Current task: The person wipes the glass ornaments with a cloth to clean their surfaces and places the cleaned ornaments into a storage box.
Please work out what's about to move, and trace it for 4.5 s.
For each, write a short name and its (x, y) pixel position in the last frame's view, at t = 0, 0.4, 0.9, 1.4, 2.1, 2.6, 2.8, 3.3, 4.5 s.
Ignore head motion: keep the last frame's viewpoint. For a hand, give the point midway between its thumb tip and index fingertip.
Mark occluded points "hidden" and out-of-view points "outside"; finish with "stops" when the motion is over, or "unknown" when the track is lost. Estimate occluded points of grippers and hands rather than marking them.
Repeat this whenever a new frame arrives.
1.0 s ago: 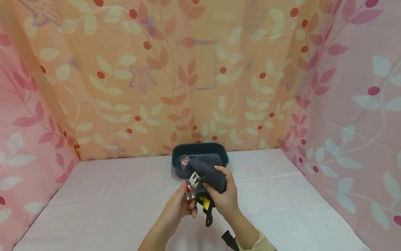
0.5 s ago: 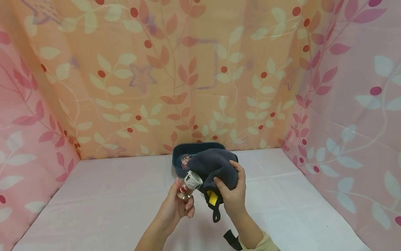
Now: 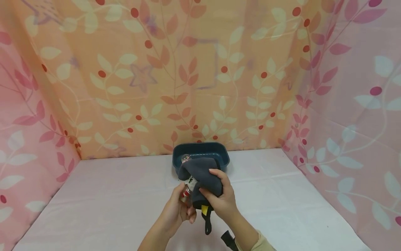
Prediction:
dark gray and yellow cloth: (204, 180) (205, 181) (212, 183) (212, 181) (210, 183) (213, 180) (212, 182) (209, 183) (210, 185)
snow globe with white base: (189, 189) (193, 197) (198, 197) (195, 190) (200, 184) (196, 184) (195, 182) (196, 186) (195, 185)
left hand: (187, 190) (192, 196) (198, 193) (193, 186) (198, 185) (193, 181) (192, 182) (191, 177) (192, 181)
right hand: (205, 181) (206, 175) (213, 177) (215, 171) (214, 172) (218, 172) (218, 169) (210, 173) (211, 177)

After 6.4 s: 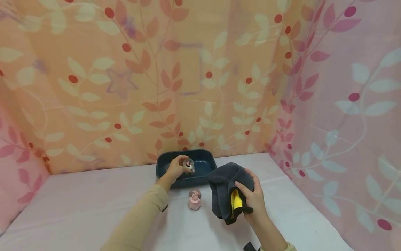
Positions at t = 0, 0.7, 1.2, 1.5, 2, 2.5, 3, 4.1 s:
left hand: (188, 165) (187, 166) (190, 164) (187, 164) (185, 164) (183, 176) (187, 195) (192, 201)

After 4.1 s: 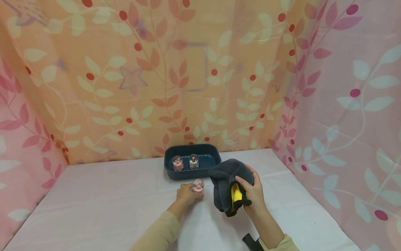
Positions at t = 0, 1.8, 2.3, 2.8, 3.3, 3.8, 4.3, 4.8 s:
dark gray and yellow cloth: (230, 184) (192, 188) (197, 180) (203, 184) (200, 177) (198, 177) (203, 180) (208, 176)
snow globe with pink faceted base: (198, 187) (181, 197) (185, 194) (190, 187) (188, 191) (186, 187) (190, 193) (186, 187)
left hand: (197, 192) (190, 198) (192, 196) (189, 190) (191, 188) (187, 183) (190, 188) (184, 188)
right hand: (239, 171) (187, 189) (197, 173) (205, 167) (203, 176) (197, 178) (205, 169) (215, 166)

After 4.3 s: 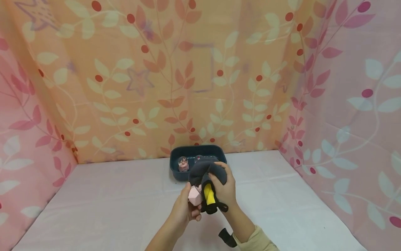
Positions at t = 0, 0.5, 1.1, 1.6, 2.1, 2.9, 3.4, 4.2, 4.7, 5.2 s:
dark gray and yellow cloth: (209, 181) (214, 177) (205, 177) (203, 177) (207, 180) (212, 173) (206, 175) (205, 179) (210, 185) (201, 179)
snow globe with pink faceted base: (195, 194) (191, 187) (191, 193) (193, 193) (195, 193) (193, 188) (192, 188) (192, 193) (192, 192) (187, 191)
left hand: (195, 189) (189, 188) (195, 190) (194, 184) (194, 192) (189, 190) (194, 186) (190, 192) stops
right hand: (210, 170) (221, 168) (204, 178) (200, 178) (209, 170) (217, 173) (205, 175) (207, 171) (214, 168) (203, 181)

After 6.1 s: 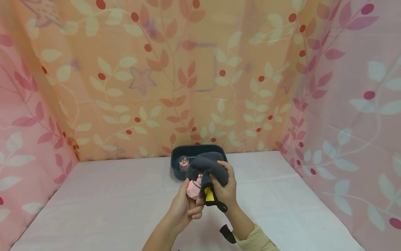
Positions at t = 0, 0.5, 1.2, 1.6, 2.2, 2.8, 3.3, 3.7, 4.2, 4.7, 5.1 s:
dark gray and yellow cloth: (209, 174) (215, 171) (206, 175) (208, 175) (210, 179) (212, 178) (201, 179) (203, 181) (210, 178) (202, 176) (200, 182)
snow globe with pink faceted base: (195, 187) (191, 181) (194, 191) (191, 188) (192, 180) (189, 183) (189, 184) (192, 187) (191, 191) (187, 186) (189, 188)
left hand: (194, 186) (191, 182) (194, 190) (192, 188) (195, 182) (190, 176) (190, 181) (191, 187) (192, 184) (188, 178) (192, 182)
right hand: (212, 169) (220, 167) (210, 172) (207, 172) (212, 173) (212, 174) (197, 178) (200, 177) (216, 166) (202, 175) (195, 180)

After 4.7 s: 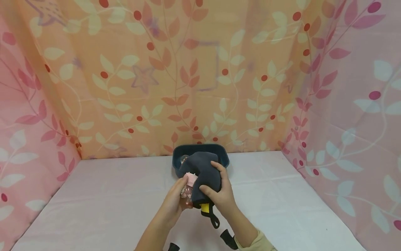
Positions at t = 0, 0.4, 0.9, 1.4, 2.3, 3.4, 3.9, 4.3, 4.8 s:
dark gray and yellow cloth: (204, 176) (202, 181) (205, 181) (208, 181) (201, 179) (215, 175) (203, 182) (205, 182) (210, 181)
snow globe with pink faceted base: (189, 185) (191, 187) (194, 190) (194, 194) (191, 183) (191, 191) (191, 187) (192, 190) (194, 195)
left hand: (190, 178) (194, 181) (196, 184) (196, 185) (193, 181) (190, 182) (192, 183) (192, 187) (195, 188)
right hand: (204, 174) (197, 180) (203, 176) (209, 169) (197, 179) (219, 167) (199, 181) (203, 178) (211, 173)

